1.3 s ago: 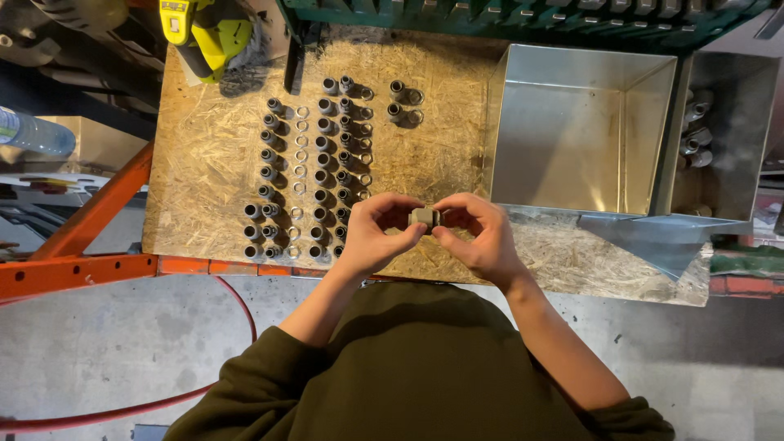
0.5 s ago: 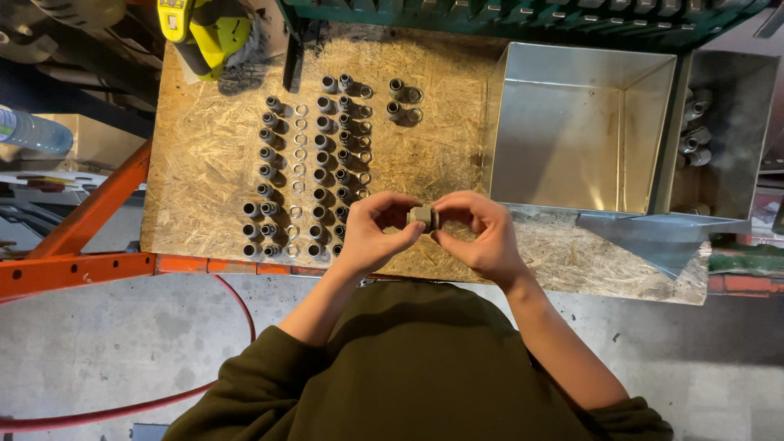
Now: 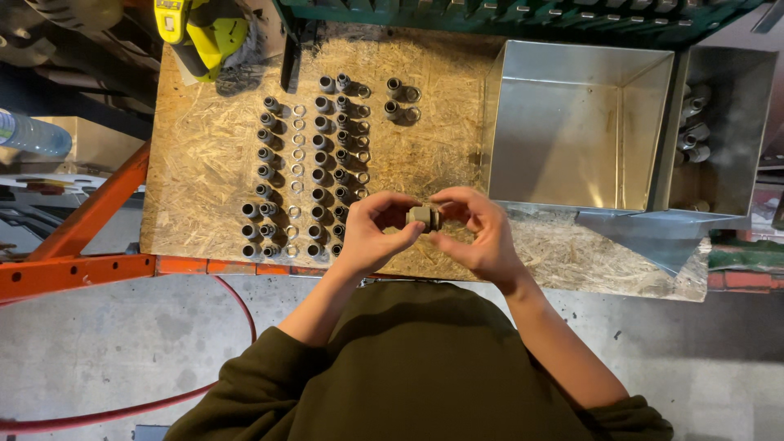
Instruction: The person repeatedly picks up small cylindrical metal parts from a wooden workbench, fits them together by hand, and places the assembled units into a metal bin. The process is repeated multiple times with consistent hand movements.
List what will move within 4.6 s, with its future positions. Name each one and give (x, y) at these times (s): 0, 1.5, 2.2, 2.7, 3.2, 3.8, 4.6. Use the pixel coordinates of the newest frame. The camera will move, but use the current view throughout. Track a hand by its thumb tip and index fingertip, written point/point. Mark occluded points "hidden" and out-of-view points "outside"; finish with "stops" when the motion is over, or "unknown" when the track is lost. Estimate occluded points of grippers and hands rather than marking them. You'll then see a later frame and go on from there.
grey metal hex fitting: (420, 218) (418, 216) (418, 220) (417, 217) (410, 208) (385, 140) (386, 135)
thin metal lock nut: (436, 218) (434, 217) (431, 220) (432, 218) (426, 209) (422, 148) (410, 137)
left hand: (423, 227)/(418, 206) (420, 224)/(415, 204) (421, 219)/(418, 211) (418, 217)/(414, 207) (413, 207)/(408, 201) (389, 148)/(383, 134) (393, 144)/(379, 130)
right hand: (425, 238)/(432, 210) (427, 234)/(431, 206) (432, 228)/(433, 228) (423, 232)/(429, 208) (430, 222)/(435, 208) (417, 156)/(423, 139) (411, 145)/(410, 131)

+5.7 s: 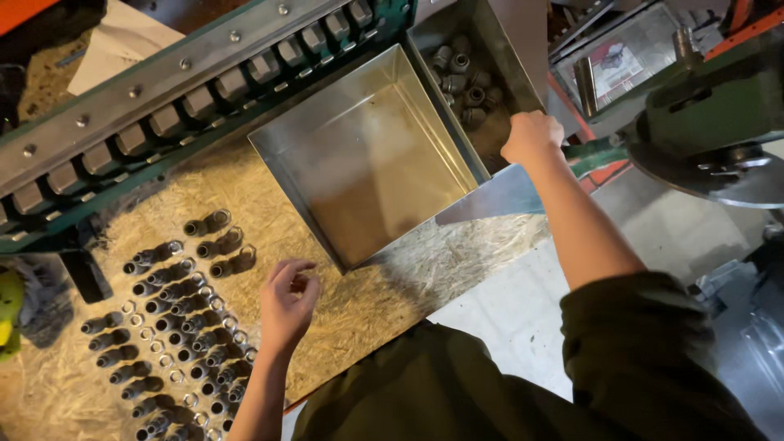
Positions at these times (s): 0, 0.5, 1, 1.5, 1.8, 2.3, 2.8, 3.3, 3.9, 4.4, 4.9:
grey metal hex fitting: hidden (499, 129) (309, 299) (264, 366) (259, 375) (258, 387) (271, 370) (261, 372) (253, 376) stops
thin metal lock nut: hidden hidden (302, 302) (271, 357) (269, 365) (257, 395) (255, 398) (253, 388) (243, 397) (237, 390) (242, 386)
left hand: (316, 280)/(314, 267) (298, 299)/(296, 286) (295, 346)/(271, 320) (270, 379)/(246, 360) (277, 382)/(256, 357) (278, 382)/(266, 364) (272, 371)/(267, 360) (267, 379)/(257, 359) (252, 378)/(250, 362) stops
right hand: (511, 144)/(513, 132) (493, 142)/(504, 125) (312, 296)/(301, 287) (269, 364)/(264, 344) (264, 378)/(253, 368) (259, 406)/(242, 394) (258, 402)/(239, 397) (254, 403)/(238, 383) (249, 406)/(230, 395) (244, 404)/(229, 387) (247, 400)/(231, 382)

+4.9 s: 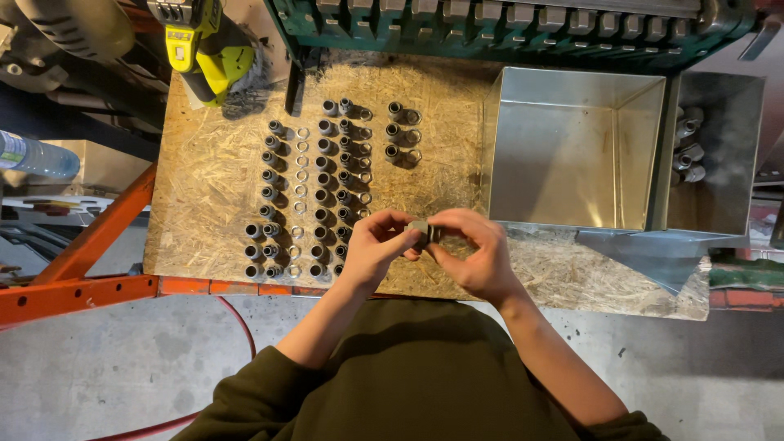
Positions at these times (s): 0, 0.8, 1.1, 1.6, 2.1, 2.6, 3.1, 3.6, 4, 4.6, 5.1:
grey metal hex fitting: (418, 233) (416, 231) (416, 232) (411, 234) (402, 233) (399, 233) (399, 230) (399, 232) (405, 235) stops
thin metal lock nut: (431, 233) (429, 232) (428, 231) (424, 235) (413, 232) (409, 232) (411, 228) (411, 231) (417, 234) stops
left hand: (422, 232)/(418, 224) (418, 229)/(413, 224) (418, 229)/(414, 225) (413, 230)/(410, 227) (406, 231)/(402, 227) (401, 230)/(398, 226) (403, 228)/(400, 224) (403, 230)/(398, 225) (407, 232)/(404, 227) stops
right hand: (425, 245)/(429, 223) (425, 243)/(427, 221) (422, 243)/(426, 220) (417, 248)/(417, 223) (408, 246)/(412, 220) (406, 244)/(405, 225) (406, 242)/(410, 217) (408, 242)/(412, 218) (412, 246)/(414, 225) stops

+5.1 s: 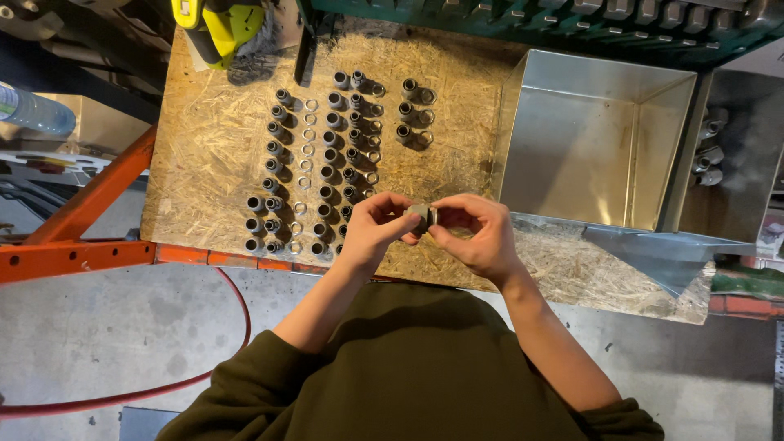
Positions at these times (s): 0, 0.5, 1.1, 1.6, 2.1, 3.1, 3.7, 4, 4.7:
grey metal hex fitting: (418, 218) (416, 224) (412, 224) (397, 165) (398, 161) stops
thin metal lock nut: (432, 218) (432, 224) (426, 223) (431, 174) (427, 167) (424, 160) stops
grey metal hex fitting: hidden hidden hidden hidden hidden (680, 182) (680, 182) (698, 189) (476, 210)
left hand: (420, 215)/(415, 209) (415, 213)/(417, 218) (413, 211)/(414, 218) (404, 174)/(395, 160) (405, 172)/(391, 155) (420, 238)/(432, 217) (418, 240)/(431, 217) (415, 239)/(430, 216) (435, 235)/(439, 207)
right hand: (425, 231)/(431, 208) (432, 233)/(427, 219) (433, 230)/(426, 231) (424, 180)/(433, 165) (418, 169)/(425, 159) (690, 195)/(686, 194) (677, 225)/(674, 226) (703, 187)/(699, 185) (474, 221)/(477, 198)

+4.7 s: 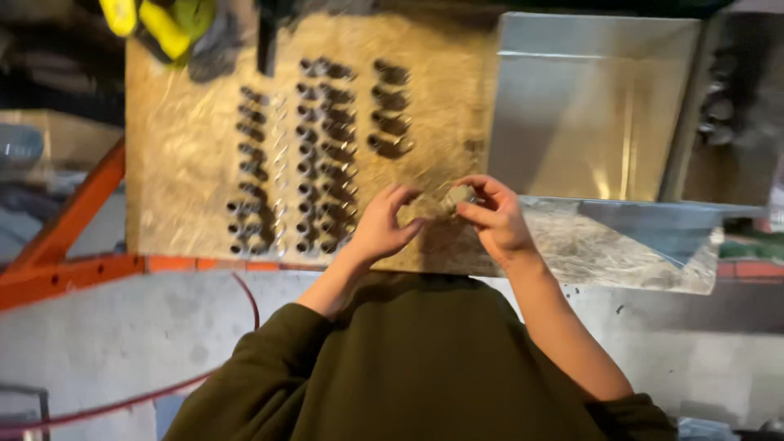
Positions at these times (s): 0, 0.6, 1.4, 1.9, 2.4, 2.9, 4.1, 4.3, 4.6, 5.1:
grey metal hex fitting: (458, 197) (406, 206) (398, 213) (398, 213) (400, 216) stops
thin metal lock nut: hidden (410, 209) (405, 218) (406, 218) (410, 220) stops
left hand: (418, 226)/(420, 196) (396, 210)/(396, 188) (403, 221)/(398, 198) (405, 226)/(396, 201) stops
right hand: (455, 210)/(458, 184) (404, 222)/(419, 185) (405, 226)/(402, 209) (405, 231)/(404, 211) (407, 233)/(411, 215) (406, 237)/(408, 222) stops

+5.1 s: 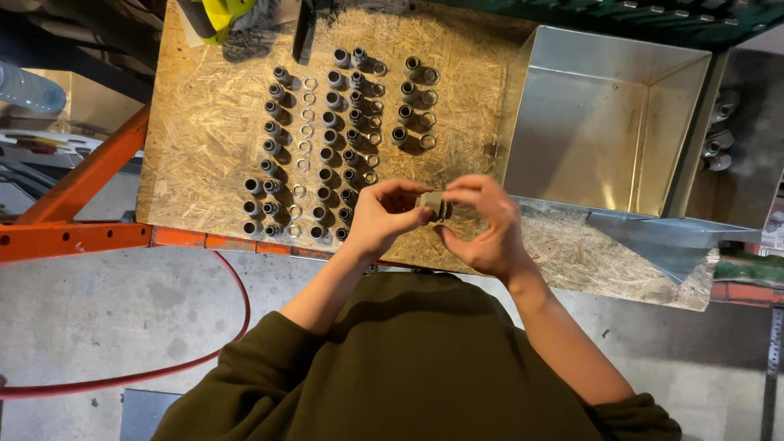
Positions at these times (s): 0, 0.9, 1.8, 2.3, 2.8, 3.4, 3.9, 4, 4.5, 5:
right hand: (436, 223)/(442, 201) (442, 218)/(448, 195) (437, 218)/(444, 189) (440, 215)/(446, 188) (441, 215)/(443, 193) (443, 216)/(445, 194) (442, 220)/(447, 194) (441, 210)/(447, 191) (452, 224)/(443, 225) (438, 213)/(443, 196)

